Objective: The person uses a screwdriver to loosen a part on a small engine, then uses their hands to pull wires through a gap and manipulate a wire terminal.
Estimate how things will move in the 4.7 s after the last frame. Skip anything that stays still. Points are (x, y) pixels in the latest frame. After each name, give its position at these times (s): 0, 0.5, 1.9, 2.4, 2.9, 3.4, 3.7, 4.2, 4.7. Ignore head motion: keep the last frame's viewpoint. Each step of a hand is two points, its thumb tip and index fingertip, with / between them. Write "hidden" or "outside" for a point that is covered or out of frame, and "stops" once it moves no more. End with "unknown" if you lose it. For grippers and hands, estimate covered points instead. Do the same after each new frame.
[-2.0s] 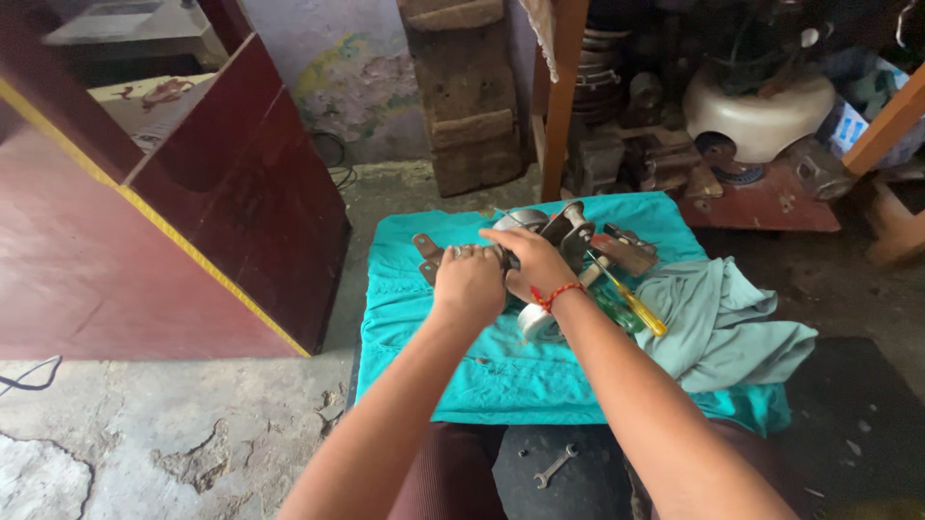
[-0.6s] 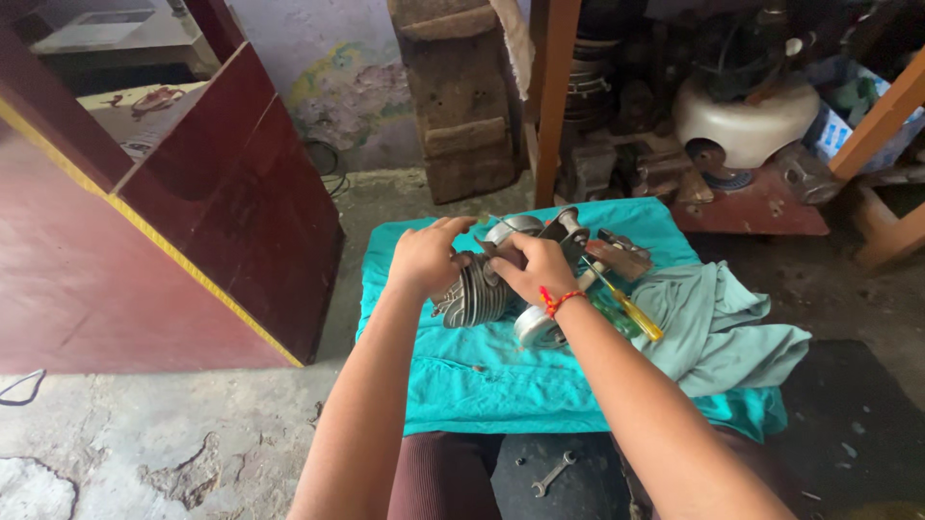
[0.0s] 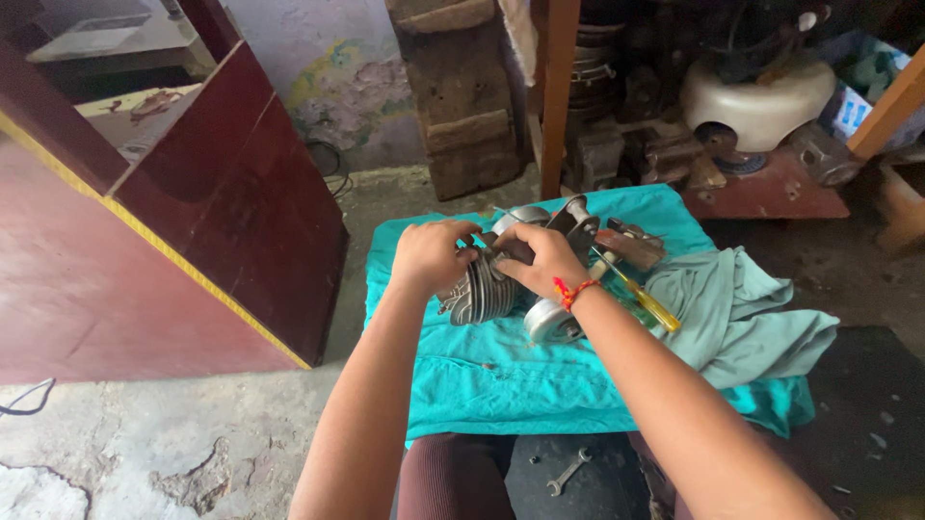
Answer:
small dark folded piece of sandpaper: (515, 250) (518, 250) (510, 261) (516, 248) (550, 229) (508, 254) (509, 253) (511, 251) (523, 241)
right hand: (500, 267)/(499, 247) (512, 266)/(500, 243) (494, 284)/(503, 267) (498, 263)/(501, 248) (522, 238)/(524, 230) (493, 263)/(503, 246) (489, 257)/(501, 250) (497, 264)/(498, 246) (511, 250)/(513, 233)

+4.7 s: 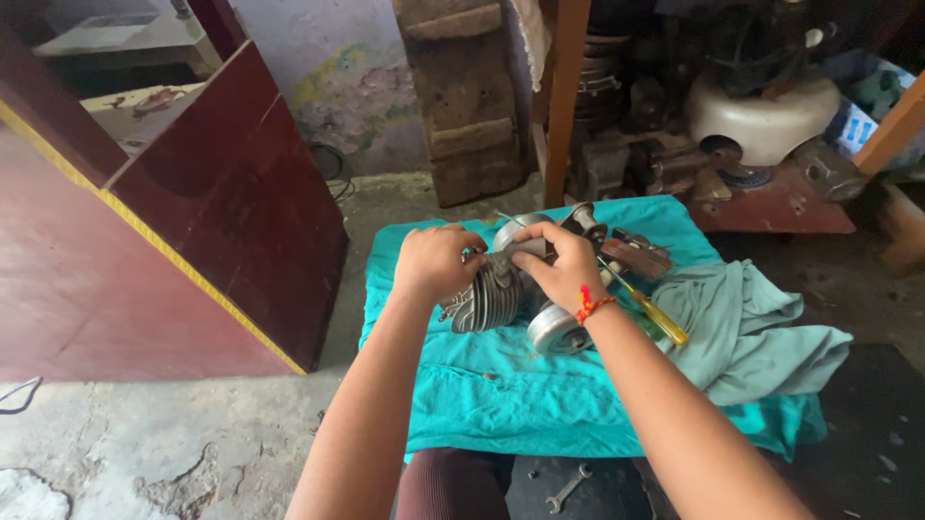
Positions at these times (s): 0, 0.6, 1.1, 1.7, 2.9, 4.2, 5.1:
small dark folded piece of sandpaper: (528, 250) (513, 263) (501, 256) hidden hidden (532, 217) (514, 264)
right hand: (515, 259)/(517, 241) (497, 270)/(503, 253) (489, 258)/(524, 266) (506, 285)/(507, 268) (510, 282)/(513, 270) (516, 226)/(512, 210) (500, 272)/(497, 251)

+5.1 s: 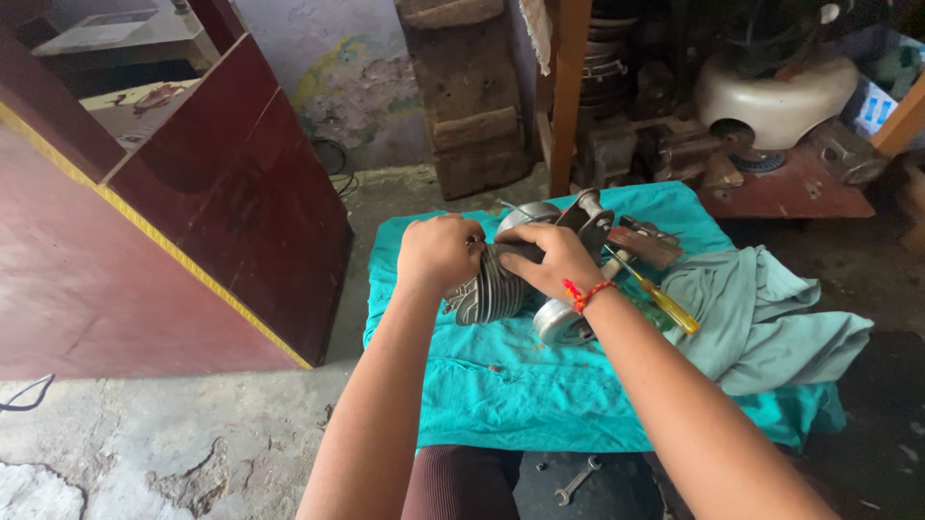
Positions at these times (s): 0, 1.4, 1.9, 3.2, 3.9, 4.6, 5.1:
small dark folded piece of sandpaper: (517, 253) (519, 250) (521, 244) (519, 246) (514, 253) (548, 232) (510, 252)
right hand: (503, 261)/(500, 240) (503, 258)/(505, 234) (507, 240)/(522, 247) (504, 247)/(510, 239) (498, 264)/(502, 240) (526, 225)/(536, 232) (496, 263)/(502, 240)

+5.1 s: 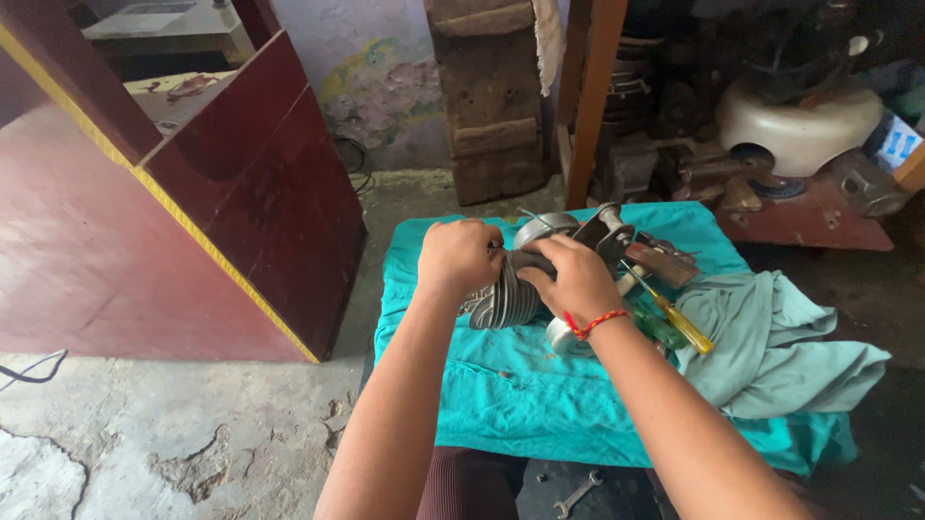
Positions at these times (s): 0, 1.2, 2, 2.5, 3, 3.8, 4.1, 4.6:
right hand: (518, 271)/(525, 249) (519, 264)/(528, 253) (524, 253)/(530, 252) (524, 250)/(535, 253) (522, 258)/(527, 247) (525, 248)/(535, 252) (519, 260)/(524, 243) (519, 257)/(524, 250)

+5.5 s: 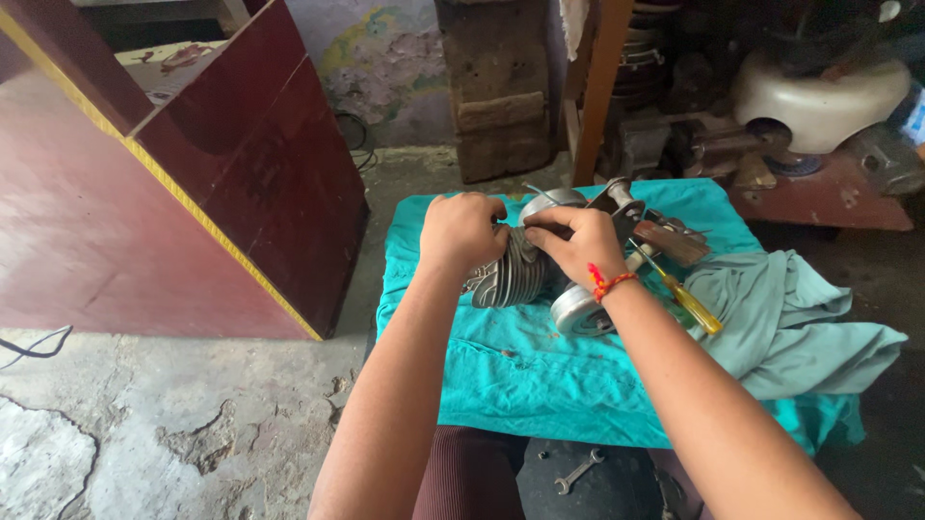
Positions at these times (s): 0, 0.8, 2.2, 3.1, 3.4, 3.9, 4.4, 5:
small dark folded piece of sandpaper: (549, 228) (547, 229) (546, 228) (533, 241) (529, 239) (544, 237) (544, 229) (539, 225)
right hand: (528, 235)/(529, 220) (524, 237)/(530, 226) (526, 233)/(529, 224) (539, 246)/(520, 238) (541, 235)/(527, 238) (515, 255)/(534, 245) (519, 230)/(525, 230) (514, 224)/(538, 240)

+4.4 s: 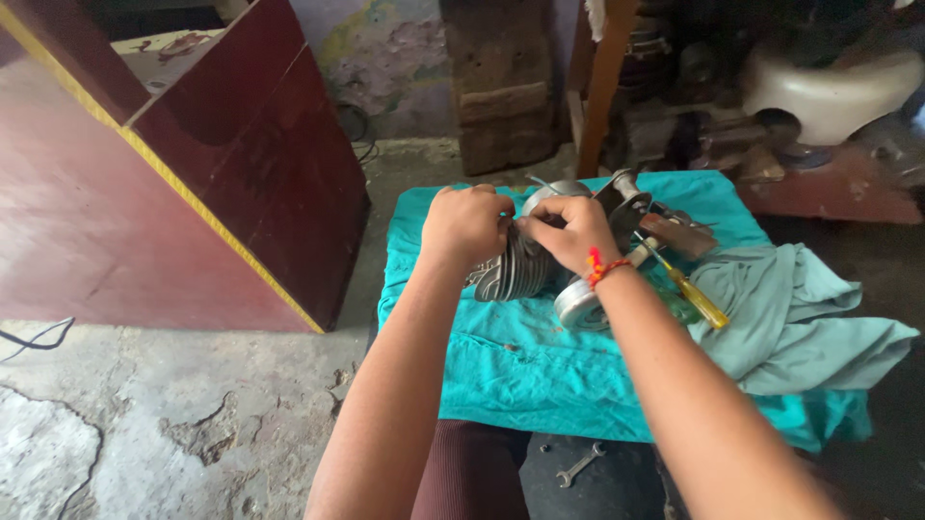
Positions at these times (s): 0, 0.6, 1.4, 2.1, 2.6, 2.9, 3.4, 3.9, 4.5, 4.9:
right hand: (521, 224)/(527, 223) (515, 218)/(540, 234) (528, 220)/(540, 217) (536, 243)/(535, 229) (526, 236)/(536, 226) (532, 240)/(533, 218) (524, 234)/(542, 223) (534, 241)/(536, 223) (520, 249)/(533, 224) (529, 235)/(534, 220)

